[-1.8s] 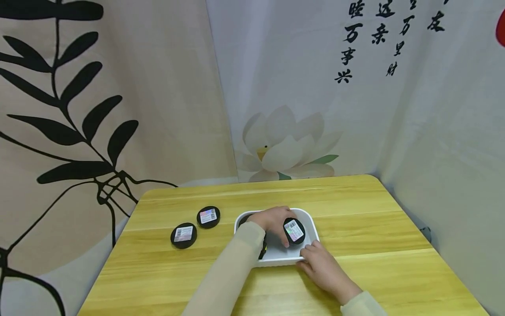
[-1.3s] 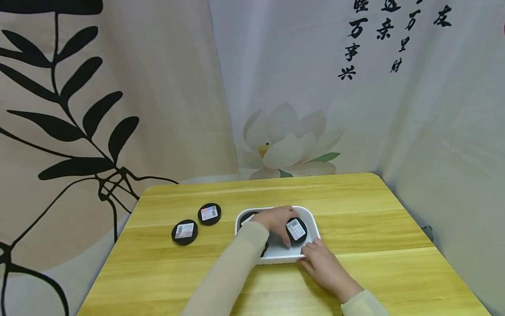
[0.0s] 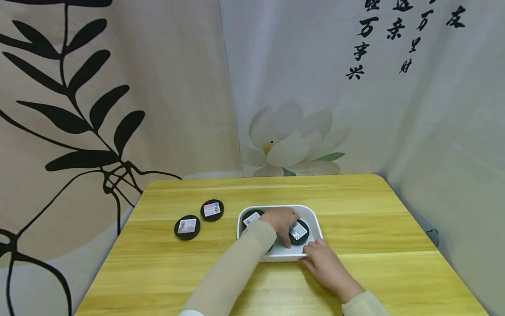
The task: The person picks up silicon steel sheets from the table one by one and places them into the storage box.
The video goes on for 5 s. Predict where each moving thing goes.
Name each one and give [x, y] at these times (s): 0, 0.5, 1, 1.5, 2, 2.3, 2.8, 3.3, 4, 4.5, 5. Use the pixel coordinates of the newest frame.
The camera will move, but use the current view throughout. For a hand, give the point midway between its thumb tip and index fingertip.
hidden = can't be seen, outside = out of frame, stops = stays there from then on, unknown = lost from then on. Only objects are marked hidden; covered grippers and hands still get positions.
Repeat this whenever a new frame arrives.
left hand: [288, 235] [288, 231] [285, 222] [280, 219] [272, 220] [271, 221] [262, 225] [254, 228] [248, 230] [241, 230] [234, 231]

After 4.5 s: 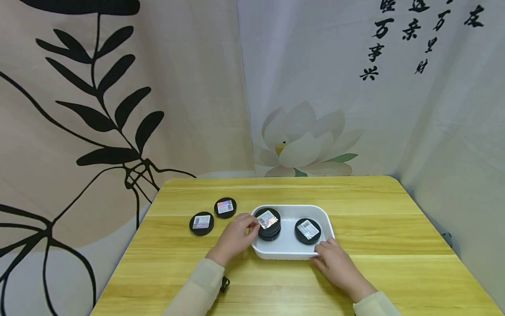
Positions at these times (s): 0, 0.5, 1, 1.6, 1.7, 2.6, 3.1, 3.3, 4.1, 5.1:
left hand: [254, 227] [247, 227] [241, 226] [234, 227] [233, 227] [223, 227] [218, 227] [215, 227] [209, 227] [202, 223]

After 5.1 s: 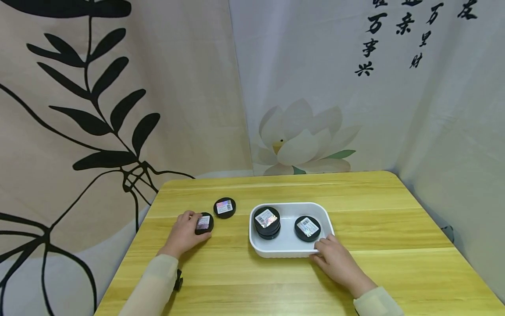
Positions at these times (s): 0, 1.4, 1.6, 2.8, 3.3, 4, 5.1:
black round steel sheet with label: [203, 223] [202, 222] [202, 221] [201, 219] [200, 215] [205, 212] [217, 210]
left hand: [202, 224] [197, 221] [198, 222] [198, 219] [197, 216] [202, 212] [215, 211]

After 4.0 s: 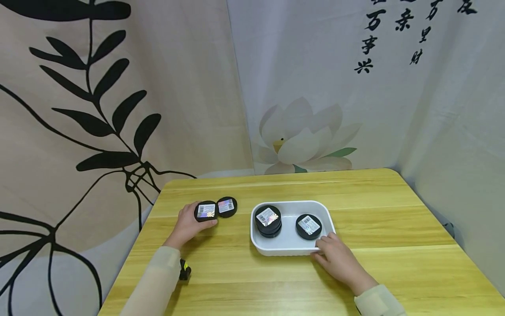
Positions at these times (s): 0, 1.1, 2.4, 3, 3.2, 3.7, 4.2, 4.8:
black round steel sheet with label: [206, 211] [218, 209] [232, 210] [238, 209] [240, 209] [246, 210] [251, 210] [256, 209]
left hand: [204, 211] [216, 210] [231, 210] [236, 209] [238, 208] [244, 209] [249, 210] [255, 208]

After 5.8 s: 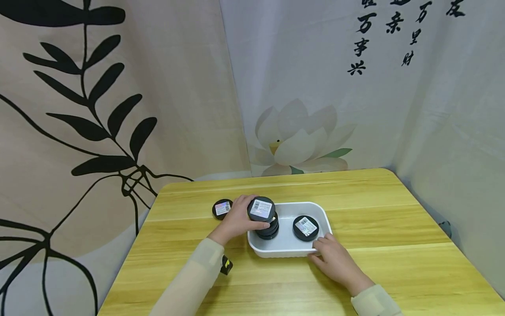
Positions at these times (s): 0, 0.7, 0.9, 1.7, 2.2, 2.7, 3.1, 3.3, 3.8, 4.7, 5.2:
black round steel sheet with label: [261, 209] [267, 208] [270, 208] [277, 210] [280, 211] [284, 212] [288, 212] [292, 213] [297, 214] [309, 217] [310, 220]
left hand: [259, 209] [265, 208] [268, 208] [275, 210] [277, 211] [281, 213] [286, 214] [289, 214] [294, 215] [306, 218] [307, 222]

